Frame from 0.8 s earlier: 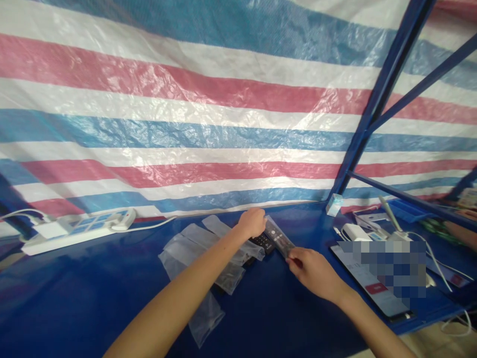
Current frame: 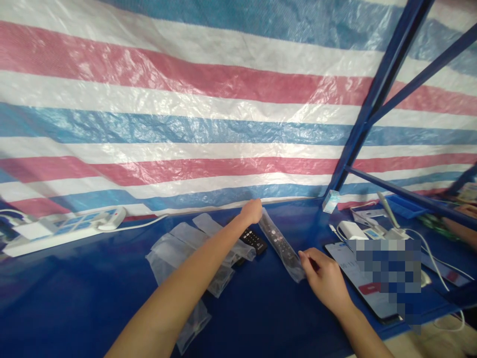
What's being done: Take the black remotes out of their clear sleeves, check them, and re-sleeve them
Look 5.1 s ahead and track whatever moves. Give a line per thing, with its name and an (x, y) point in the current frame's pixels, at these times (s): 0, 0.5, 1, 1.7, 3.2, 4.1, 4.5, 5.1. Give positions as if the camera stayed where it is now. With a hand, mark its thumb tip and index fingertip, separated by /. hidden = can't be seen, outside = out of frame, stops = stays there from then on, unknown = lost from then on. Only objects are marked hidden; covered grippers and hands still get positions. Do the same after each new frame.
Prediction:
black remote control: (280, 244) (281, 243) (291, 244) (292, 243) (288, 235) (341, 313) (325, 311) (320, 307)
clear plastic sleeve: (281, 245) (282, 243) (289, 234) (250, 184) (250, 228) (282, 229) (282, 231) (278, 234)
left hand: (260, 211)/(260, 209) (262, 210)/(265, 210) (285, 188)/(287, 193) (228, 147)/(229, 152) (275, 249)/(276, 250) (287, 253)/(287, 259) (282, 261)/(288, 263) (286, 268)/(289, 270)
right hand: (300, 252)/(303, 267) (303, 252)/(306, 267) (306, 252)/(305, 259) (292, 257)/(301, 262) (293, 249)/(303, 255) (355, 348)/(369, 354) (334, 335)/(345, 345) (322, 322)/(336, 337)

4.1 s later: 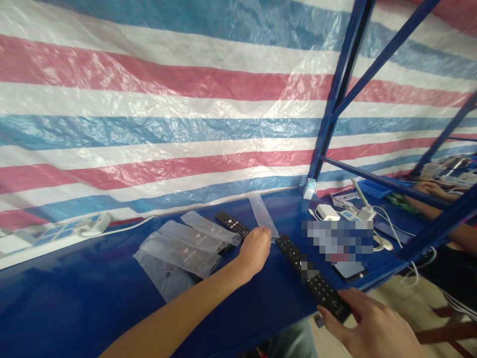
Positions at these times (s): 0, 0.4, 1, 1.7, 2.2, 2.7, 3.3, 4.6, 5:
black remote control: (233, 225) (233, 225) (233, 225) (233, 225) (233, 225) (233, 225) (233, 225) (242, 226) (261, 225)
black remote control: (312, 277) (299, 279) (295, 276) (278, 254) (268, 237) (263, 227) (265, 222) (290, 204) (290, 204)
clear plastic sleeve: (211, 229) (211, 229) (211, 229) (211, 229) (211, 229) (211, 229) (211, 229) (216, 222) (242, 231)
clear plastic sleeve: (262, 216) (263, 217) (259, 220) (264, 224) (270, 240) (264, 229) (266, 223) (291, 205) (291, 205)
left hand: (268, 236)/(269, 242) (264, 243)/(270, 245) (267, 249)/(271, 251) (267, 259)/(277, 256) (269, 259)/(268, 262) (237, 236)/(235, 236) (232, 237)/(233, 237) (230, 239)/(236, 241) (241, 260)/(247, 260)
right hand: (322, 302)/(333, 306) (306, 297)/(316, 304) (297, 288)/(309, 299) (283, 273)/(300, 280) (291, 261)/(294, 257) (266, 238)/(274, 239) (268, 229)/(276, 227) (253, 236)/(260, 235) (268, 241)/(279, 241)

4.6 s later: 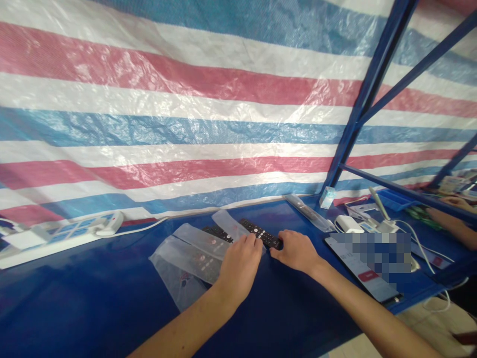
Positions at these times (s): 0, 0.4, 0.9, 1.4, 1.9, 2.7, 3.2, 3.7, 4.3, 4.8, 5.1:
black remote control: (262, 235) (282, 235) (322, 288) (308, 317) (297, 301) (271, 255) (269, 252) (274, 226) (291, 215) stops
black remote control: (216, 233) (216, 233) (216, 233) (216, 233) (216, 233) (216, 233) (216, 233) (216, 233) (216, 233) (233, 242) (235, 241)
clear plastic sleeve: (234, 229) (260, 239) (261, 236) (260, 237) (258, 234) (268, 249) (270, 254) (274, 226) (292, 216) stops
left hand: (253, 249)/(258, 251) (263, 272)/(268, 272) (264, 259)/(266, 265) (263, 263)/(266, 268) (269, 272)/(275, 273) (278, 286)/(286, 285) (248, 252)/(243, 252) (240, 254)/(236, 254) (235, 256)/(235, 257) (225, 256)/(230, 257) (227, 258)/(233, 257)
right hand: (274, 246)/(280, 245) (291, 253)/(301, 254) (342, 320)/(351, 321) (339, 353)/(341, 344) (307, 320)/(315, 323) (286, 273)/(296, 285) (280, 265)/(290, 265) (280, 236)/(290, 239) (266, 236)/(273, 234) (242, 258)/(252, 253) (248, 254)/(256, 251)

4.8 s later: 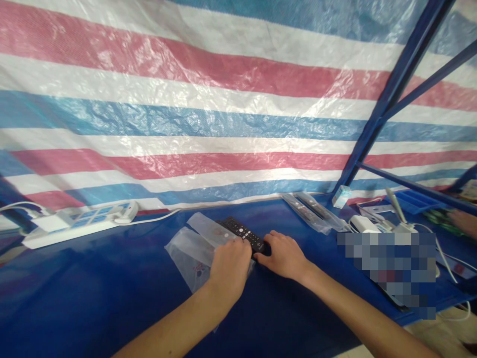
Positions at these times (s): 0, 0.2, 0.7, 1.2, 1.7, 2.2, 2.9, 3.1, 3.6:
black remote control: (247, 236) (249, 234) (315, 264) (319, 310) (300, 291) (272, 255) (265, 247) (265, 239) (283, 211)
clear plastic sleeve: (212, 231) (215, 231) (259, 233) (261, 232) (260, 238) (267, 249) (265, 249) (265, 239) (284, 210)
clear plastic sleeve: (194, 247) (194, 247) (194, 247) (194, 247) (194, 247) (194, 247) (194, 247) (194, 247) (211, 253)
left hand: (239, 249)/(243, 250) (242, 251)/(246, 250) (267, 262)/(270, 265) (269, 263)/(272, 267) (281, 283)/(288, 282) (290, 294)/(297, 293) (248, 271)/(240, 272) (244, 273)/(239, 274) (242, 275)/(235, 279)
right hand: (255, 252)/(264, 248) (260, 249)/(268, 246) (326, 285)/(338, 291) (343, 351)/(346, 347) (306, 308)/(314, 314) (299, 280)/(308, 290) (265, 265)/(279, 260) (274, 252)/(283, 250) (282, 219)/(290, 215)

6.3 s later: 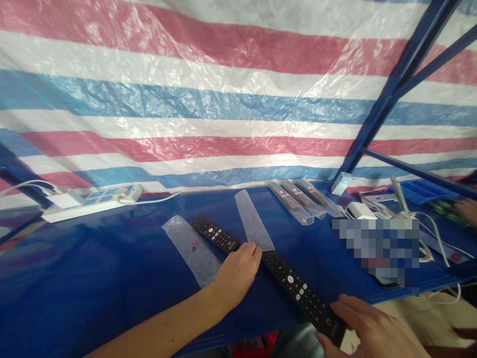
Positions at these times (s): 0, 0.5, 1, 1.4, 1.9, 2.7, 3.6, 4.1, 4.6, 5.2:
black remote control: hidden (285, 279) (285, 281) (267, 260) (252, 245) (268, 198) (274, 201) stops
black remote control: (216, 235) (216, 235) (216, 235) (216, 235) (216, 235) (216, 235) (218, 237) (287, 271) (272, 306) (263, 296)
clear plastic sleeve: (253, 221) (227, 220) (238, 221) (247, 232) (254, 249) (267, 198) (274, 203) stops
clear plastic sleeve: (192, 250) (192, 250) (192, 250) (192, 250) (192, 250) (193, 250) (189, 246) (221, 232) (214, 233) (206, 231)
left hand: (252, 257)/(258, 257) (253, 254)/(260, 254) (261, 260)/(266, 258) (269, 275)/(272, 275) (266, 285)/(268, 283) (212, 278)/(210, 275) (196, 280)/(205, 278) (226, 265)/(227, 271) (226, 268)/(232, 268) (226, 272)/(237, 269)

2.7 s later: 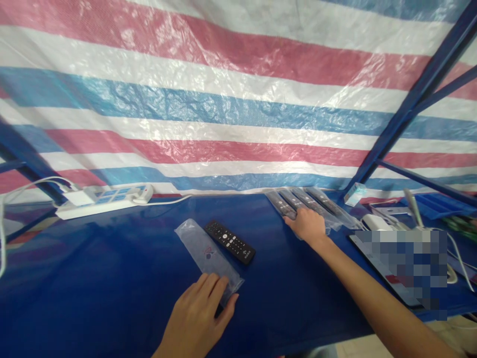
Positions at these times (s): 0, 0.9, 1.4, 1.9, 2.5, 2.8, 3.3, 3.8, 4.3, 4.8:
black remote control: (283, 206) (292, 210) stops
black remote control: (230, 243) (232, 243) (306, 284) (292, 322) (283, 310) (263, 284) (244, 257) (240, 251) (271, 209) (278, 210)
clear plastic sleeve: (283, 206) (294, 212) stops
clear plastic sleeve: (208, 257) (202, 252) (235, 239) (229, 240) (222, 237) (233, 244) (243, 255) (239, 251) (271, 209) (279, 212)
left hand: (232, 289)/(229, 285) (215, 289)/(221, 287) (242, 274)/(242, 280) (242, 277)/(247, 278) (242, 281)/(253, 279) (251, 285)/(262, 282) (269, 298)/(275, 300) (237, 305)/(238, 306) (237, 305)/(241, 299) (240, 281)/(241, 284)
right hand: (286, 215)/(296, 217) (246, 260)/(255, 254) (317, 312)/(326, 314) (314, 357)/(314, 345) (300, 335)/(306, 333) (275, 308)/(284, 307) (265, 277)/(276, 283) (247, 274)/(260, 266) (273, 218)/(282, 219) (258, 246)/(263, 251)

